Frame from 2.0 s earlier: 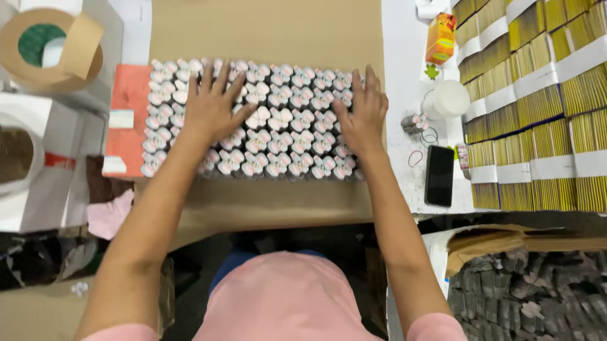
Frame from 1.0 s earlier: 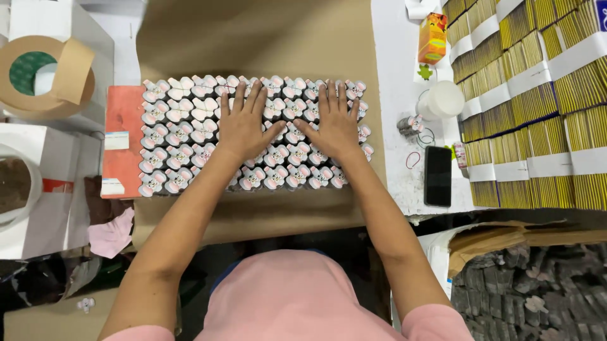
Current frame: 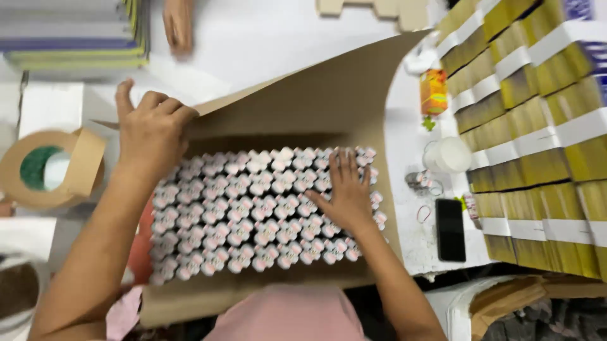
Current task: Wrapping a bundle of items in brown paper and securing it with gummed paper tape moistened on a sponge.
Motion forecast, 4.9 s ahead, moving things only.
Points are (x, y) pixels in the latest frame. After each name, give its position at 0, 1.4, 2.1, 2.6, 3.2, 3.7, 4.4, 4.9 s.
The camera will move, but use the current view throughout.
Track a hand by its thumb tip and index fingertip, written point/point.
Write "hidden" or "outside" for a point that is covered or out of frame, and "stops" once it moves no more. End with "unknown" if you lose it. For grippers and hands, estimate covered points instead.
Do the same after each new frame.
large brown paper sheet: (280, 128) (253, 183) (260, 133) (240, 140) stops
left hand: (182, 123)/(190, 118) (160, 235)/(162, 217) (166, 85)/(175, 78) (92, 215)/(58, 201) (151, 315)/(126, 298) (190, 312)/(174, 286) (247, 304)/(235, 279) (289, 291)/(280, 265)
right hand: (305, 196)/(332, 155) (299, 200)/(316, 171) (300, 200)/(325, 162) (302, 196)/(325, 159) (394, 227)/(399, 206) (406, 271)/(407, 256) (404, 274)/(403, 260) (411, 278)/(411, 265)

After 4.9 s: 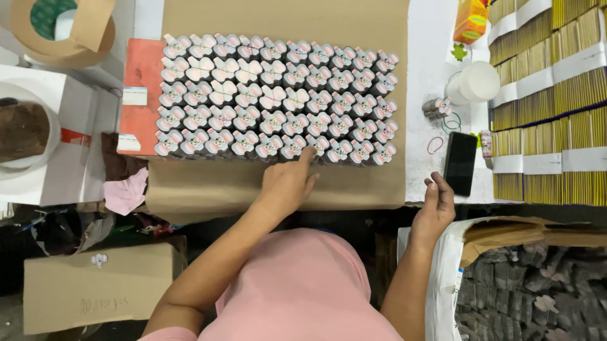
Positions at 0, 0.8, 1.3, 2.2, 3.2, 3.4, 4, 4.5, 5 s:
large brown paper sheet: (283, 28) (283, 28) (283, 28) (283, 191) (291, 122) (283, 114) (285, 107) (283, 117) (281, 59)
left hand: (316, 175)/(311, 150) (386, 176)/(387, 151) (175, 192)/(161, 188) (109, 233)/(94, 208) (39, 114)/(38, 111) (41, 76)/(42, 71) (137, 60)/(111, 42) (290, 134)/(289, 97) (295, 133)/(288, 95)
right hand: (433, 185)/(435, 176) (437, 190)/(438, 181) (411, 211)/(412, 209) (433, 229)/(437, 219) (499, 124)/(497, 122) (489, 101)/(487, 96) (427, 83)/(428, 98) (441, 68)/(449, 70) outside

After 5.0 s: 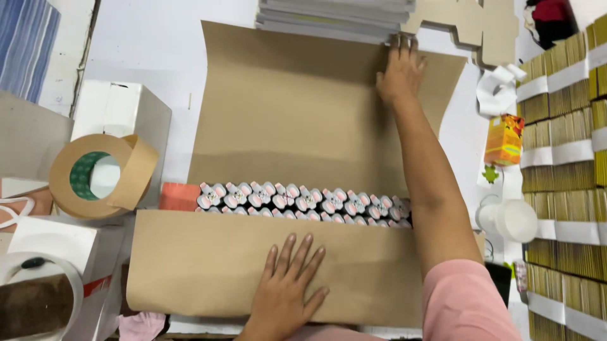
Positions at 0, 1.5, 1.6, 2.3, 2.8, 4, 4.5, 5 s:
large brown paper sheet: (308, 156) (311, 204) (308, 208) (310, 198) (308, 191) (314, 190) (311, 195) (319, 209)
left hand: (325, 291)/(320, 249) (317, 290)/(318, 264) (308, 291)/(312, 268) (307, 310)/(317, 270) (296, 284)/(304, 273) (304, 244)/(296, 228) (303, 248)/(294, 226) (161, 326)/(176, 310)
right hand: (379, 72)/(393, 40) (382, 312)/(374, 291) (383, 307)/(375, 288) (379, 302)/(372, 286) (481, 309)/(471, 288) (478, 269)/(492, 263) (322, 293)/(341, 266) (319, 294)/(340, 265)

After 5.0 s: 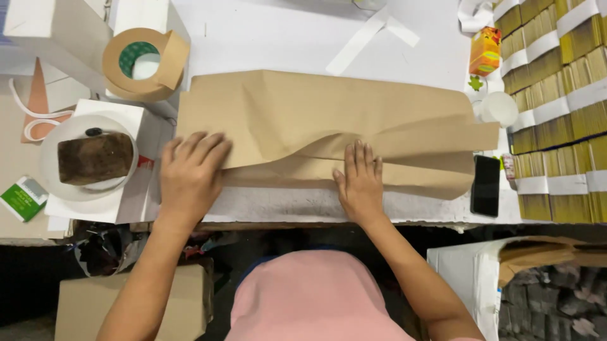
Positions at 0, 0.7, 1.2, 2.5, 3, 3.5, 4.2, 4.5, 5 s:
left hand: (219, 167)/(231, 149) (198, 137)/(193, 126) (268, 138)/(259, 138) (358, 167)/(368, 144) (353, 165)/(361, 145) (250, 188)/(221, 156) (217, 131)/(211, 126) (220, 135)/(209, 128) (220, 143)/(214, 133)
right hand: (336, 172)/(351, 145) (338, 174)/(344, 149) (336, 175)/(339, 150) (450, 162)/(444, 152) (374, 152)/(379, 131) (317, 164)/(318, 139) (282, 159)/(265, 145) (262, 167)/(250, 146) (259, 168)/(248, 150)

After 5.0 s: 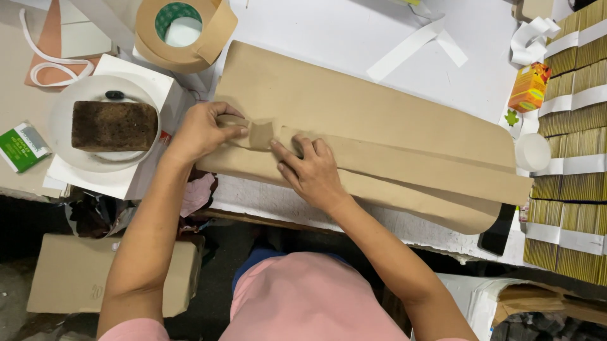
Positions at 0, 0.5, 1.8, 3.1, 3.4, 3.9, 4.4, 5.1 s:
left hand: (245, 131)/(240, 117) (248, 123)/(236, 104) (253, 140)/(233, 110) (328, 160)/(335, 143) (343, 164)/(349, 136) (330, 145)/(344, 138) (330, 151)/(346, 140) (370, 86)/(374, 89)
right hand: (281, 166)/(274, 145) (278, 163)/(268, 139) (276, 164)/(266, 137) (387, 178)/(391, 152) (383, 167)/(388, 150) (348, 202)/(354, 182) (338, 187)/(352, 164) (381, 130)/(391, 105)

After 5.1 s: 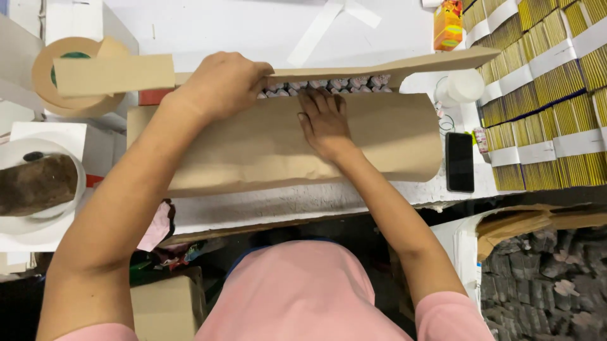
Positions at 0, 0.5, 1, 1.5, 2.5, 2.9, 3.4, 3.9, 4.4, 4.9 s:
large brown paper sheet: (285, 128) (284, 130) (283, 126) (281, 127) (273, 134) (284, 123) (297, 137) (281, 64) (279, 93) (276, 90)
left hand: (257, 82)/(265, 83) (261, 93)/(269, 88) (265, 114)/(269, 110) (264, 127)/(271, 120) (265, 183)/(269, 174) (222, 181)/(220, 170) (192, 76)/(175, 34) (233, 5)/outside outside (251, 24)/(248, 3)
right hand: (301, 117)/(302, 90) (301, 115)/(304, 96) (307, 119)/(307, 110) (300, 116)/(303, 107) (441, 138)/(438, 117) (450, 131)/(450, 104) (480, 36)/(469, 22) outside (375, 1)/outside outside

